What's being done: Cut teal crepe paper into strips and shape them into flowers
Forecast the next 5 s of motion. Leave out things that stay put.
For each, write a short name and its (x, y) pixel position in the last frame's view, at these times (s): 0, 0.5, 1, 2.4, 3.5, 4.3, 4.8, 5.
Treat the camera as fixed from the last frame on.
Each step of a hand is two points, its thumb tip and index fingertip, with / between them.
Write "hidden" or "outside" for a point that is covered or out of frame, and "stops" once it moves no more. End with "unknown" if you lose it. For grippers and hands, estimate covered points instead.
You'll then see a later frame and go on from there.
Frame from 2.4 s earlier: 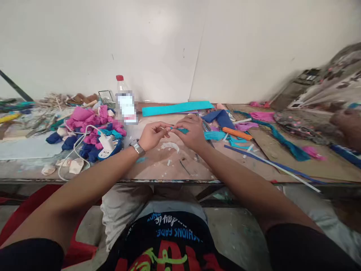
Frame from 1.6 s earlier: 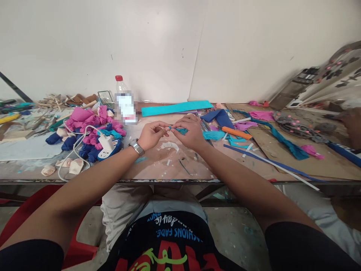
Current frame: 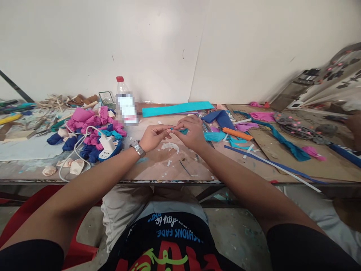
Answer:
teal crepe paper strip: (184, 132) (182, 132) (183, 132) (182, 131) (180, 131) (177, 131) (175, 129) (174, 129)

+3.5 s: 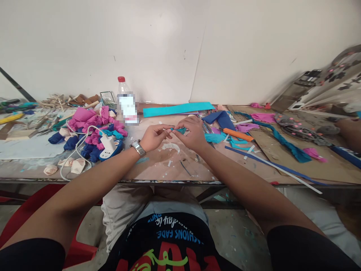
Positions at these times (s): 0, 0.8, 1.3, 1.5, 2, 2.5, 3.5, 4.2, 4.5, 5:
teal crepe paper strip: (181, 131) (178, 131) (176, 130) (175, 130) (173, 130) stops
left hand: (173, 130)/(175, 130) (173, 130)/(174, 133) (173, 129)/(171, 131) (173, 130)/(170, 132) (172, 129)/(169, 132) (170, 133)/(169, 132) (170, 133)/(168, 134) (169, 131)/(167, 133) stops

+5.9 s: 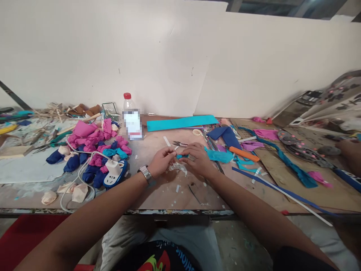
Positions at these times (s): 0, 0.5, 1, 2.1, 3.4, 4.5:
teal crepe paper strip: (180, 157) (187, 159) (186, 159) (187, 156) (186, 155) (189, 158)
left hand: (178, 153)/(176, 156) (182, 159)/(178, 157) (182, 160)/(178, 157) (182, 158)/(179, 152) (183, 158)/(181, 153) (183, 161)/(180, 157)

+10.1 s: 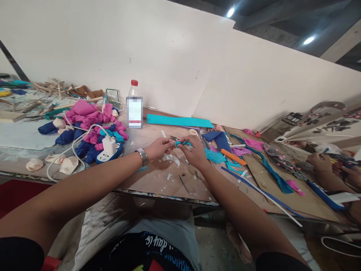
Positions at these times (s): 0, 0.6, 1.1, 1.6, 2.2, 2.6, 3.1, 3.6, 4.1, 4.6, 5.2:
left hand: (178, 141)/(175, 147) (179, 144)/(174, 147) (175, 144)/(175, 141) (175, 150)/(178, 141) (176, 145)/(177, 142) (176, 145)/(176, 143) (175, 143)/(174, 141) (178, 145)/(176, 143) (178, 143)/(175, 140) (179, 145)/(177, 142) (177, 143)/(177, 140)

